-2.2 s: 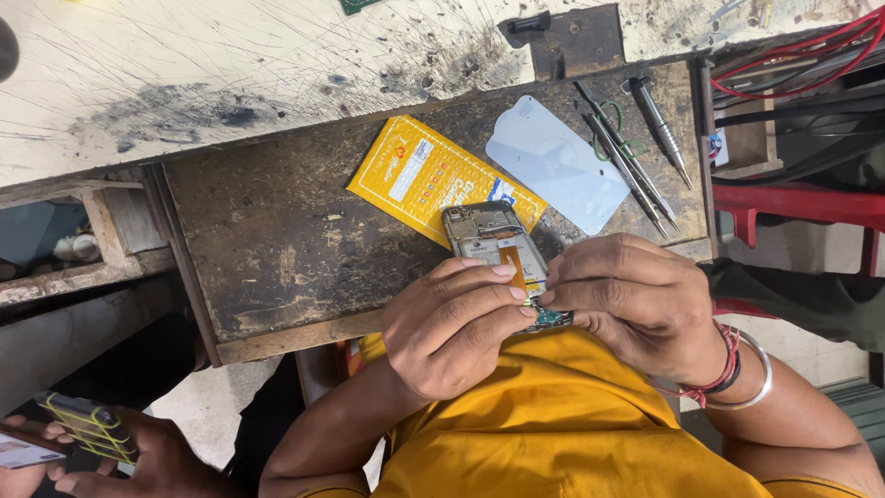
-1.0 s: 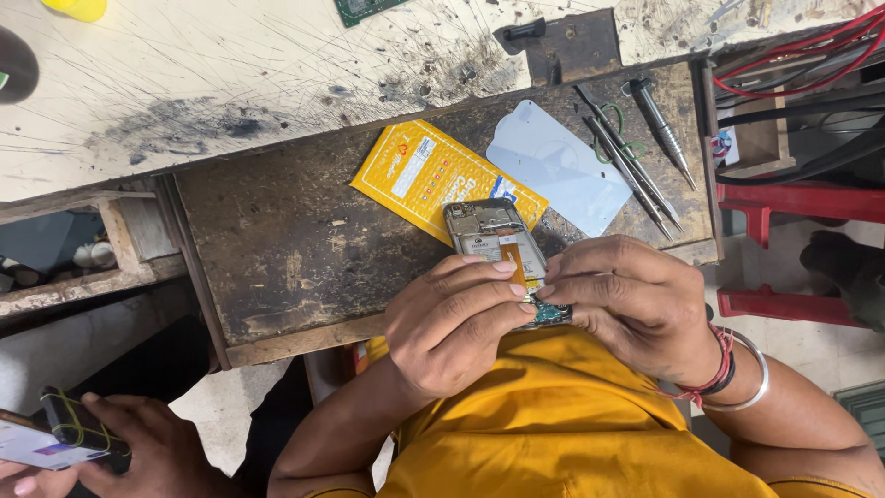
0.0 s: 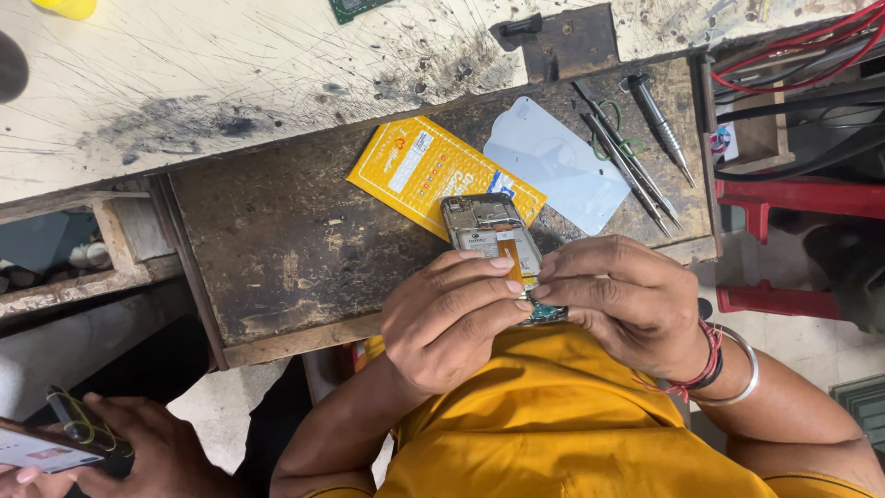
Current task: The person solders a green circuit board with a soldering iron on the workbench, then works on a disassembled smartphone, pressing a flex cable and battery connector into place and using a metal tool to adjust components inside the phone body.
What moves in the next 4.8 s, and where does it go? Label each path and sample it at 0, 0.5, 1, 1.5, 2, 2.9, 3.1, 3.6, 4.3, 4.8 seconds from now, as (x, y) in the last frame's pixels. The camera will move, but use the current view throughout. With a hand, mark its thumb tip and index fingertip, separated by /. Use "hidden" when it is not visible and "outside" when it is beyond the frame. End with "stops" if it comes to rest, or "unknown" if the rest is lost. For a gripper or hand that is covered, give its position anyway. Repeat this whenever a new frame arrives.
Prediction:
disassembled smartphone: (503, 256) (506, 257) (549, 256) (550, 240) (530, 237) (503, 204) (489, 209) (448, 217) (471, 218) (471, 218)
yellow printed packet: (436, 177) (436, 177) (436, 177) (436, 177) (436, 177) (435, 194) (439, 206) (439, 175) (465, 201) (465, 201)
silver precision screwdriver: (661, 127) (661, 127) (661, 127) (661, 127) (661, 127) (661, 127) (661, 127) (661, 127) (663, 121) (711, 158)
left hand: (510, 303)/(523, 303) (527, 331)/(533, 323) (538, 346)/(556, 339) (518, 271)/(514, 217) (525, 261)/(533, 237) (431, 251)/(403, 147) (441, 244)/(419, 126) (456, 264)/(417, 135) (454, 279)/(431, 178) (454, 278)/(424, 178)
right hand: (554, 306)/(546, 288) (563, 304)/(556, 285) (579, 280)/(550, 255) (585, 263)/(562, 224) (573, 260)/(560, 209) (556, 232)/(542, 197) (545, 227)/(533, 187) (498, 280)/(497, 170) (668, 132)/(690, 119) (733, 170)/(751, 165)

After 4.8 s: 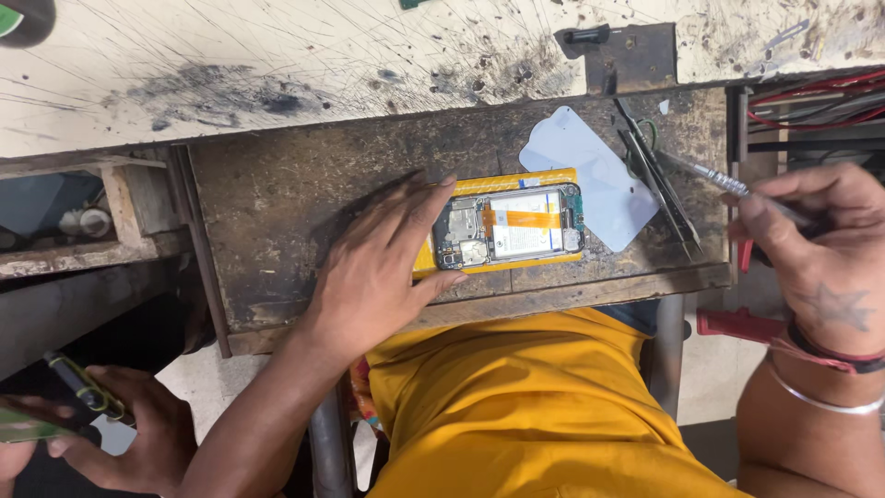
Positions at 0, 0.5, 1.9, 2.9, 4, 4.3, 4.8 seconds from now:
silver precision screwdriver: (733, 187) (544, 227) hidden hidden hidden hidden hidden
left hand: (462, 280)/(443, 177) (492, 281)/(477, 174) (488, 276)/(469, 180) stops
right hand: (747, 200)/(765, 197) (582, 245)/(541, 219) (527, 249)/(532, 228) (531, 243)/(514, 222) (552, 212)/(521, 199) (548, 213)/(523, 198) (524, 226)/(522, 202)

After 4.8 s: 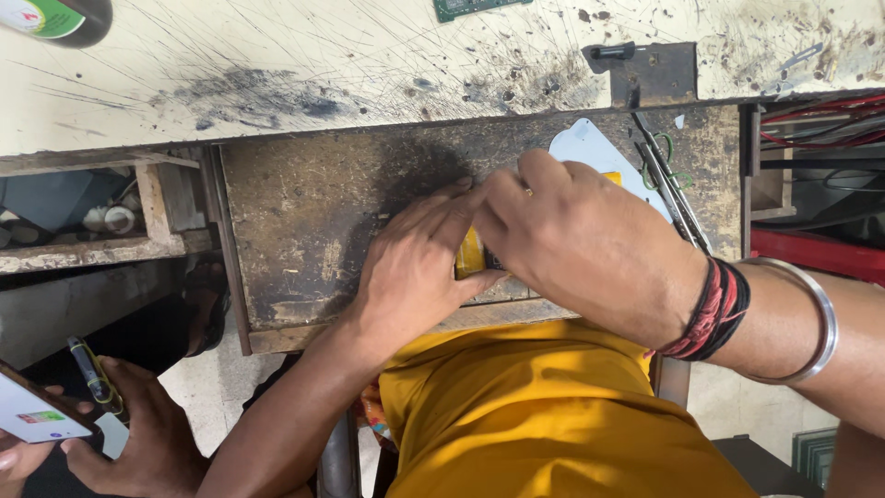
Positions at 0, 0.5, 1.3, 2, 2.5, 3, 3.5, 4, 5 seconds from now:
silver precision screwdriver: hidden hidden hidden hidden hidden hidden (539, 251) (537, 235) (535, 233)
right hand: (539, 235)/(539, 211) (530, 228)/(532, 205) (530, 232)/(526, 218) (566, 236)/(527, 206) (592, 279)/(548, 252) (577, 288)/(543, 251) (542, 292)/(540, 265) (542, 285)/(531, 261) (556, 290)/(536, 267)

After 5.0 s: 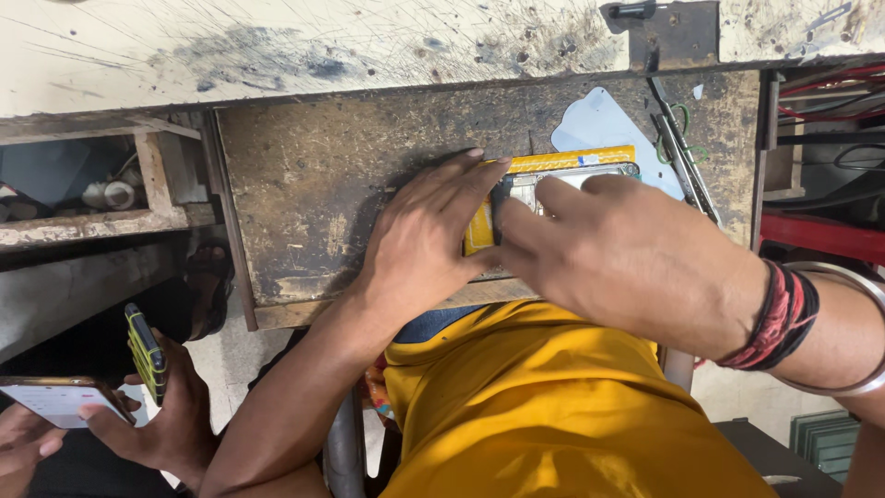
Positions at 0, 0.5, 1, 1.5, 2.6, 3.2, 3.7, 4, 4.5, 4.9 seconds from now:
silver precision screwdriver: (543, 209) (558, 215) (595, 221) (582, 230) (591, 217) (591, 215) (590, 217) (591, 217) (557, 249) (573, 254)
small black plastic phone cover: hidden hidden hidden hidden (459, 190) (462, 186) hidden hidden hidden (435, 131)
left hand: (505, 258)/(499, 162) (510, 256)/(500, 173) (483, 238)/(487, 227) (470, 239)/(475, 214) (408, 169)/(400, 168) (435, 205)/(441, 148) (455, 214)/(442, 128) (449, 201)/(434, 138) (489, 266)/(492, 179) (496, 261)/(497, 175)
right hand: (565, 268)/(544, 244) (585, 253)/(535, 220) (625, 234)/(610, 212) (600, 243)/(598, 220) (600, 227)/(607, 207) (601, 224)/(609, 207) (600, 226)/(608, 208) (602, 227)/(611, 209) (603, 270)/(580, 243) (592, 279)/(546, 240)

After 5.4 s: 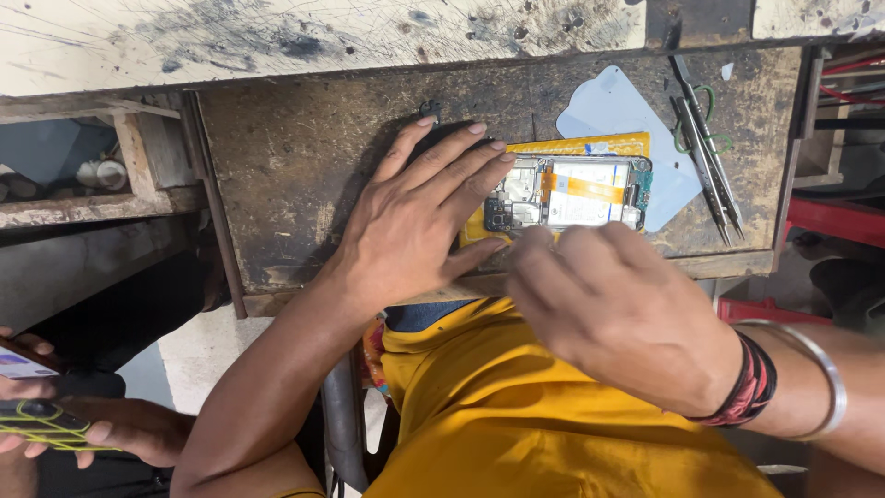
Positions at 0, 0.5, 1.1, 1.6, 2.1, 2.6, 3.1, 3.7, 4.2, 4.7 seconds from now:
silver precision screwdriver: hidden hidden hidden (548, 212) (544, 224) (582, 230) (580, 234) (599, 227) (615, 221) (616, 218)
left hand: (500, 244)/(501, 157) (493, 248)/(500, 155) (490, 242)/(500, 154) (494, 245)/(501, 154) (505, 243)/(505, 168) (479, 237)/(496, 226) (487, 226)/(491, 223) (478, 227)/(483, 223) (478, 225)/(485, 220) (480, 222)/(486, 217)
right hand: (563, 292)/(543, 254) (536, 283)/(547, 268) (535, 270)/(549, 247) (551, 271)/(544, 249) (591, 269)/(531, 232) (631, 246)/(599, 224) (643, 265)/(596, 230) (599, 268)/(602, 259) (612, 264)/(606, 244) (610, 263)/(596, 239)

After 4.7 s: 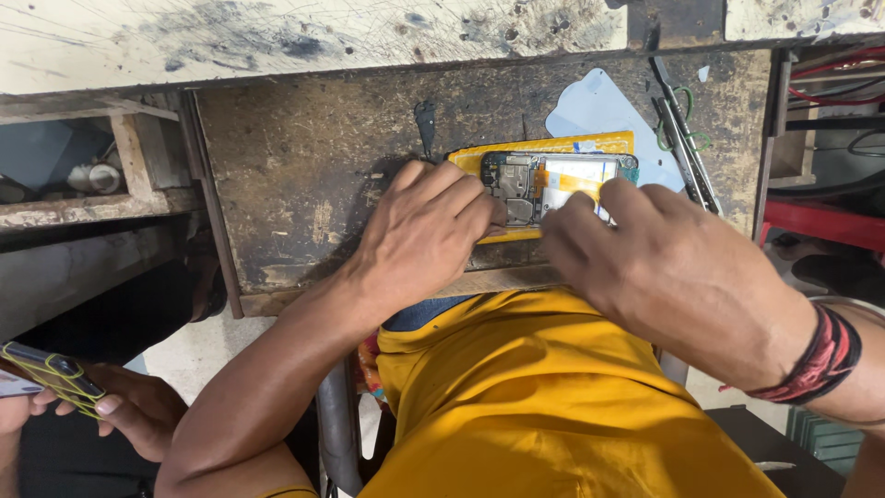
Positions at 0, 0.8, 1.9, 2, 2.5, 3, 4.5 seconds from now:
silver precision screwdriver: (604, 216) hidden (578, 166) (577, 167) (583, 169) hidden hidden
left hand: (472, 223)/(478, 218) (406, 162)/(407, 155) (495, 248)/(493, 152) (496, 248)/(493, 155) (495, 245)/(493, 162) stops
right hand: (599, 259)/(586, 236) (612, 266)/(583, 235) (623, 185)/(593, 161) (624, 186)/(592, 160) (603, 212)/(571, 184) (594, 189)/(597, 171) (613, 176)/(595, 155)

